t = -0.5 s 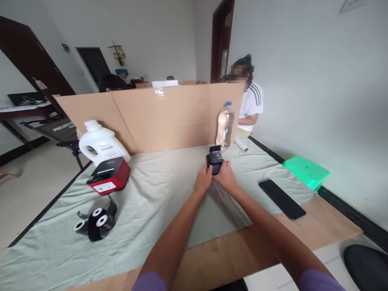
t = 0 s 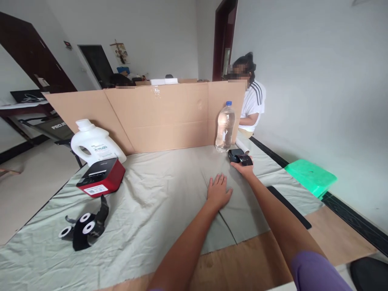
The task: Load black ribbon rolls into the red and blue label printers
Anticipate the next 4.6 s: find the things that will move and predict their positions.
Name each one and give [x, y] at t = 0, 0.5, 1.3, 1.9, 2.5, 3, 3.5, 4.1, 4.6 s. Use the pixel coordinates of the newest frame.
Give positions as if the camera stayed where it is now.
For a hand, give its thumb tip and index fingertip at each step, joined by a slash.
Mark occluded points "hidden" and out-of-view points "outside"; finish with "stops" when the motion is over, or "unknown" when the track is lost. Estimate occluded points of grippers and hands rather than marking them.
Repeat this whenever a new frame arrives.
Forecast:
red and black label printer: [102, 177] [102, 177] [101, 175] [169, 166] [173, 175] stops
left hand: [231, 190]/[226, 178] [227, 192]/[220, 179] [85, 182]/[90, 179] [157, 178]/[156, 168] [160, 185]/[158, 175] [160, 186]/[157, 176] [160, 187]/[156, 176] [164, 192]/[159, 179] [164, 196]/[160, 177]

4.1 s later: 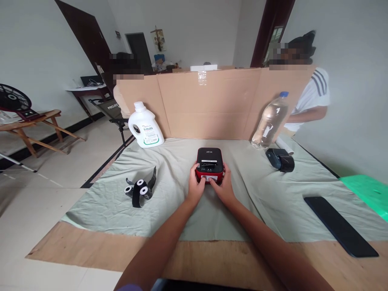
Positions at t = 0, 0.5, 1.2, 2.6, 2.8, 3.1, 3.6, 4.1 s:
left hand: [203, 177]/[199, 164] [201, 180]/[199, 163] [201, 180]/[201, 164] [193, 178]/[199, 166] [193, 178]/[199, 166] [193, 177]/[199, 166] [195, 177]/[200, 166] [199, 174]/[200, 165]
right hand: [211, 178]/[223, 163] [211, 178]/[222, 162] [211, 179]/[221, 162] [219, 155]/[214, 152] [217, 152]/[212, 157] [212, 159]/[206, 159] unknown

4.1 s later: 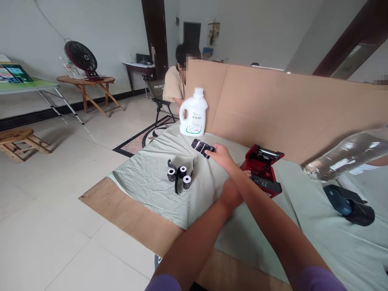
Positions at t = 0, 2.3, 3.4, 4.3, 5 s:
red and black label printer: [262, 175] [274, 184] [263, 179] [266, 179] [260, 179]
black ribbon roll: [187, 182] [260, 174] [258, 172] hidden hidden
left hand: [247, 184]/[251, 175] [269, 175]/[260, 165] [264, 181]/[267, 181] [267, 192]/[274, 192] [233, 156]/[230, 149]
right hand: [207, 151]/[210, 152] [270, 169]/[273, 175] [263, 172]/[254, 167] [279, 166]/[274, 165] [275, 178]/[271, 167]

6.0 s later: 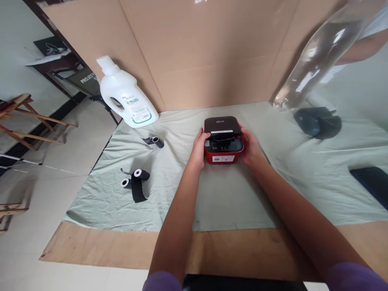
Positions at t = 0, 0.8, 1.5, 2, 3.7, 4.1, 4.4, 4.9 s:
dark blue label printer: [316, 122] [316, 122] [316, 122] [316, 122] [316, 120] [310, 122] [243, 136] [217, 143]
red and black label printer: [223, 141] [221, 139] [220, 139] [212, 139] [142, 134] stops
black ribbon roll: [158, 141] [157, 141] [158, 158] [159, 172] stops
right hand: [239, 129]/[233, 121] [239, 129]/[240, 124] [241, 134]/[240, 126] [216, 157]/[220, 133] [306, 123]/[330, 115] [299, 124]/[322, 112] [238, 141]/[252, 118] [208, 148]/[228, 123]

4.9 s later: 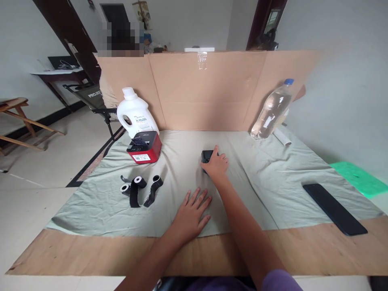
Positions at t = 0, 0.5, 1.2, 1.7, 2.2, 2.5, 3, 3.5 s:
left hand: [209, 216]/[212, 199] [208, 217]/[211, 200] [202, 159]/[201, 157] [200, 165]/[203, 161] [199, 165]/[201, 159] [200, 165]/[203, 160] [200, 162]/[202, 160] [203, 161]/[202, 159]
right hand: [201, 163]/[217, 145] [210, 162]/[221, 150] [219, 158]/[216, 152] [218, 158]/[216, 152] [219, 159]/[216, 153] [219, 159]/[216, 154] [220, 158]/[216, 155] [220, 151]/[215, 147]

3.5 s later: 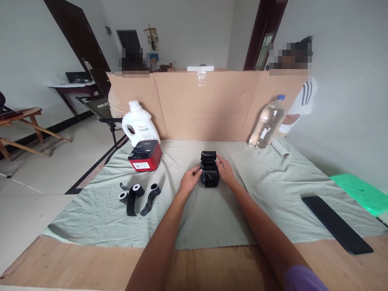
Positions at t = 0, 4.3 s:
dark blue label printer: [209, 170] [199, 164]
black ribbon roll: [138, 190] [183, 179]
right hand: [217, 160]/[213, 156] [178, 175]/[174, 171]

